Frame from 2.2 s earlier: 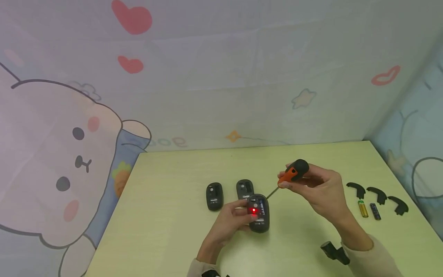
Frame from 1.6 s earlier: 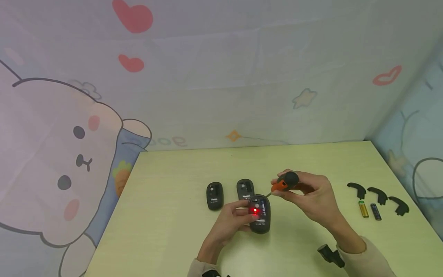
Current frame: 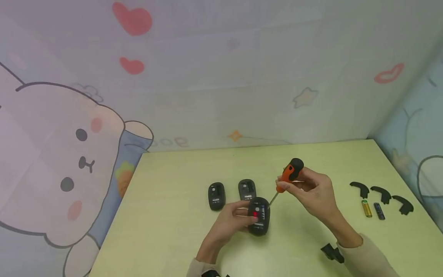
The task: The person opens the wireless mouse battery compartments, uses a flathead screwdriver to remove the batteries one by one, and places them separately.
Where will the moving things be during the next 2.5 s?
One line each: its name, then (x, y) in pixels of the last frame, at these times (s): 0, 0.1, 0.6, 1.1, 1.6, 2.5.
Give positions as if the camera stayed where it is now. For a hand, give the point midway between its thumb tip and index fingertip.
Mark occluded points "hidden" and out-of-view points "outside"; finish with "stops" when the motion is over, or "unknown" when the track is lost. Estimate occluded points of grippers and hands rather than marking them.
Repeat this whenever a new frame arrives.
black wireless mouse: (259, 215) (259, 216) (261, 215) (260, 215) (261, 219) (267, 227)
orange and black screwdriver: (284, 181) (285, 181) (289, 183) (282, 195) (286, 187) (284, 175)
blue and white battery: (264, 210) (264, 210) (266, 210) (264, 209) (267, 213) (273, 223)
left hand: (254, 207) (254, 207) (256, 207) (256, 206) (257, 208) (262, 215)
right hand: (277, 178) (277, 178) (281, 180) (273, 193) (276, 185) (277, 160)

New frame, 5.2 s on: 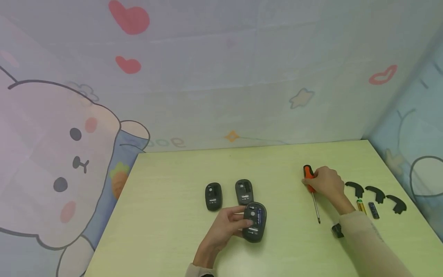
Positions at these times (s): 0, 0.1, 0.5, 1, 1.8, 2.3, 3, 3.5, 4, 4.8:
blue and white battery: (260, 216) (260, 217) (260, 216) (261, 214) (258, 211) (257, 210) (257, 210) (265, 202) (280, 192) (315, 186)
right hand: (301, 179) (301, 179) (303, 178) (292, 176) (255, 196) (252, 203) (252, 205) (262, 194) (277, 184) (311, 178)

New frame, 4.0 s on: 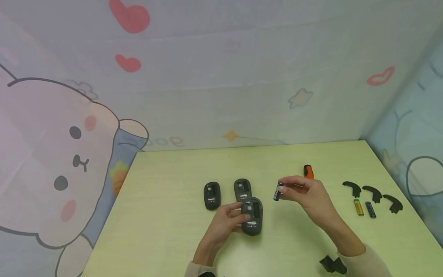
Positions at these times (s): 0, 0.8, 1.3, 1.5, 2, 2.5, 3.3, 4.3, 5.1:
black wireless mouse: (252, 216) (252, 216) (252, 216) (252, 216) (252, 216) (253, 216) (252, 216) (257, 213) (262, 209)
blue and white battery: (278, 192) (313, 185) (360, 183) (375, 187) (389, 210) (389, 217) (390, 219) hidden (393, 219)
left hand: (247, 205) (247, 206) (248, 206) (248, 206) (247, 205) (247, 205) (247, 206) (251, 202) (255, 199)
right hand: (275, 184) (309, 177) (351, 175) (365, 178) (378, 199) (378, 208) (378, 207) (351, 197) (280, 205)

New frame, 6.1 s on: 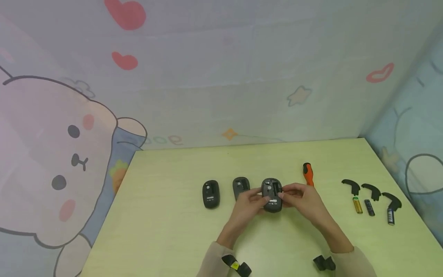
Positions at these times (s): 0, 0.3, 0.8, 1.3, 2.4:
left hand: (263, 188) (263, 185) (266, 185) (267, 187) (250, 182)
right hand: (274, 189) (274, 186) (278, 183) (277, 183) (283, 177)

